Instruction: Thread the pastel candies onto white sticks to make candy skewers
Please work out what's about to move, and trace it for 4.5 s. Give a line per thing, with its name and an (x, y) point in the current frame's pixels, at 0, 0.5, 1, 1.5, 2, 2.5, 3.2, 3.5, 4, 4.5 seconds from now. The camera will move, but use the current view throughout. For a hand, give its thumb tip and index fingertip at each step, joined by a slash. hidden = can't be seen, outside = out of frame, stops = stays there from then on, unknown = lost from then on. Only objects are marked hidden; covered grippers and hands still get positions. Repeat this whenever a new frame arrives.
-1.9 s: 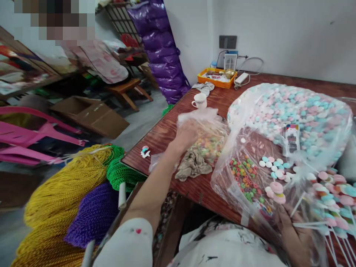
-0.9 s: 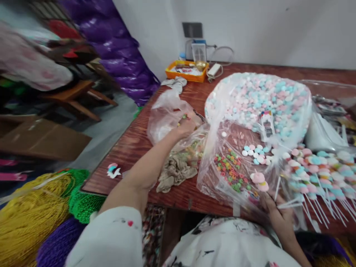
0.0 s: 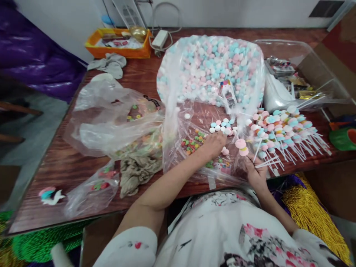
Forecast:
pink candy skewer: (243, 149) (248, 156) (236, 156) (235, 159) (249, 157) (239, 163) (237, 164) (242, 163) (251, 154) (245, 157)
bunch of white sticks: (266, 162) (266, 171) (248, 169) (243, 173) (272, 171) (255, 178) (255, 179) (261, 176) (273, 167) (264, 171)
left hand: (221, 142)/(223, 142) (222, 137)/(223, 137) (225, 145)/(223, 140) (223, 154)/(226, 149) (218, 153)/(217, 148) (224, 154)/(224, 151) (228, 160)/(226, 156) (237, 165)/(234, 161) (233, 160)/(233, 158) (228, 154)/(230, 156)
right hand: (246, 159)/(242, 160) (252, 165)/(247, 166) (243, 166)/(237, 167) (243, 171)/(236, 168) (252, 166)/(249, 172) (245, 171)/(241, 170) (243, 172)/(238, 172) (248, 168)/(243, 170) (255, 162)/(250, 166) (249, 164)/(245, 169)

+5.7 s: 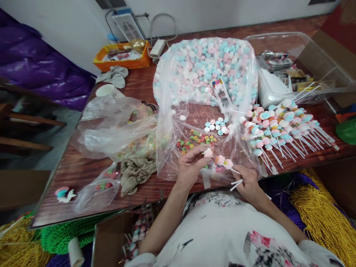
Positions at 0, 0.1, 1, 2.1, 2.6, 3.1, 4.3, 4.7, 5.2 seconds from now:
pink candy skewer: (226, 163) (226, 163) (226, 164) (219, 160) (224, 156) (225, 155) hidden hidden hidden
bunch of white sticks: (237, 183) (236, 182) (242, 186) (229, 174) (229, 175) (232, 169) (238, 152) (240, 151) (243, 150)
pale pink round candy: (208, 153) (209, 154) (206, 151) (213, 148) (213, 149) (214, 150) hidden hidden hidden
left hand: (211, 160)/(206, 151) (211, 160)/(206, 152) (207, 157)/(202, 150) (211, 159)/(217, 152) (213, 151)/(215, 145) (212, 152)/(214, 145) (201, 140)/(204, 140) (206, 130)/(205, 132) (209, 125)/(210, 126)
right hand: (234, 173)/(228, 170) (234, 173)/(228, 170) (233, 174)/(227, 171) (226, 168)/(221, 173) (233, 169)/(224, 165) (234, 166)/(227, 169) (238, 161)/(233, 156) unknown

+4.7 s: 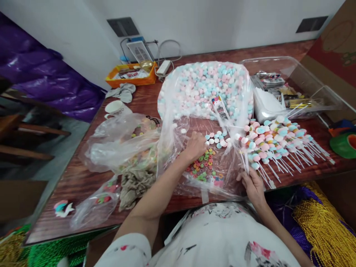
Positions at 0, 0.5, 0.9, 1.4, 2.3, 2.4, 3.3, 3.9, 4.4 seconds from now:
bunch of white sticks: (239, 165) (241, 164) (235, 168) (226, 173) (225, 175) (220, 177) (221, 175) (231, 172) (225, 175)
blue and white round candy: hidden hidden (210, 154) (207, 162) (208, 166) (206, 165) (212, 166) (228, 171) (222, 173)
left hand: (206, 143)/(205, 145) (209, 138)/(210, 139) (212, 157)/(211, 150) (210, 167)/(207, 157) (208, 170)/(206, 166) (207, 169)/(204, 163) (213, 177)/(215, 167) (208, 153)/(207, 155) (205, 160)/(202, 159)

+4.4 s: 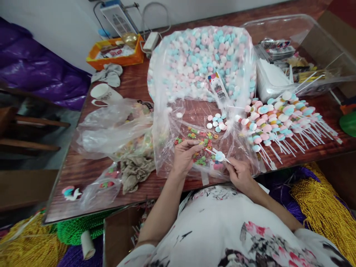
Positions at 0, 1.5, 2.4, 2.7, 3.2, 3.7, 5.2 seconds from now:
bunch of white sticks: (224, 159) (223, 161) (220, 160) (218, 159) (231, 154) (233, 154) (226, 164)
blue and white round candy: (220, 156) (219, 158) (215, 159) (217, 159) (231, 155) (232, 156) (226, 164)
green candy ring: hidden (202, 145) (202, 154) (213, 156) (227, 153) (228, 154) (221, 162)
pink and white round candy: hidden hidden hidden hidden (209, 125) (207, 118) (203, 153)
left hand: (201, 145)/(198, 143) (203, 150)/(197, 137) (201, 153)/(192, 143) (212, 157)/(205, 146) (215, 141)/(213, 131) (209, 120)/(210, 120) (207, 158)/(200, 153)
right hand: (227, 165)/(224, 169) (227, 167)/(226, 173) (222, 166)/(219, 171) (220, 166)/(218, 172) (232, 160)/(233, 168) (234, 161)/(234, 168) (229, 170)/(226, 175)

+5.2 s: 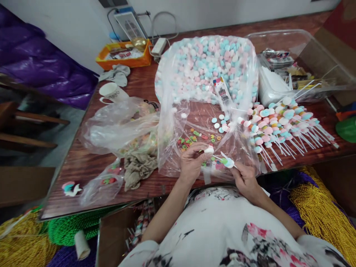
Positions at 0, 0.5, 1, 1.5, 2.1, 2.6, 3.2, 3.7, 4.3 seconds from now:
bunch of white sticks: (229, 162) (229, 162) (227, 162) (223, 161) (224, 158) (244, 150) (236, 158) (232, 159) (229, 157)
blue and white round candy: (229, 163) (228, 163) (226, 162) (221, 160) (223, 157) (240, 151) (234, 156) (229, 158) (227, 158)
green candy ring: (224, 161) (223, 161) (221, 159) (217, 158) (219, 155) (238, 149) (231, 154) (225, 156) (224, 156)
pink and white round candy: (209, 150) (210, 153) (211, 149) (212, 147) (214, 147) (236, 144) (228, 151) (222, 152) (221, 152)
left hand: (212, 155)/(205, 150) (209, 158)/(205, 153) (210, 155)/(212, 153) (210, 154)/(211, 147) (214, 153)/(214, 146) (207, 148)/(210, 141) (210, 151)/(215, 151) (212, 151)/(211, 149) (209, 154)/(206, 148)
right hand: (232, 169)/(229, 173) (229, 167)/(227, 173) (228, 168)/(228, 176) (223, 166)/(221, 172) (227, 163)/(225, 169) (239, 159)/(241, 167) (237, 162)/(239, 170) (233, 163)/(232, 170) (229, 163)/(231, 172)

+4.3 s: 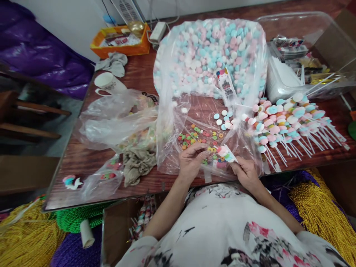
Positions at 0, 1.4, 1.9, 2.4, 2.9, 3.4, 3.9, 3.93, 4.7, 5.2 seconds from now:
bunch of white sticks: (231, 156) (231, 156) (256, 150) (275, 150) (274, 152) (233, 160) (231, 162) (231, 162) (222, 165) (227, 160)
blue and white round candy: (229, 157) (231, 156) (251, 150) (267, 149) (267, 149) (230, 158) (229, 160) (228, 160) (222, 163) (225, 158)
pink and white round candy: (222, 151) (226, 151) (249, 143) (266, 141) (265, 141) (222, 153) (221, 155) (221, 155) (216, 157) (217, 154)
white and blue round candy: (219, 122) (219, 122) (218, 119) (221, 119) (222, 120) (210, 144) (207, 147) (207, 147) (210, 151) (210, 150)
left hand: (210, 153)/(207, 147) (221, 150)/(222, 149) (219, 120)/(218, 123) (218, 120)/(222, 119) (222, 123)/(224, 120) (209, 145)/(209, 140) (205, 150)/(205, 144) (205, 151)/(205, 144) (206, 161)/(215, 153) (210, 154)/(213, 147)
right hand: (231, 163)/(232, 172) (233, 161)/(232, 168) (250, 157)/(250, 166) (264, 154)/(264, 165) (264, 155)/(262, 165) (233, 164)/(231, 170) (231, 166)/(230, 173) (230, 166)/(230, 173) (228, 171)/(224, 176) (227, 164)/(226, 172)

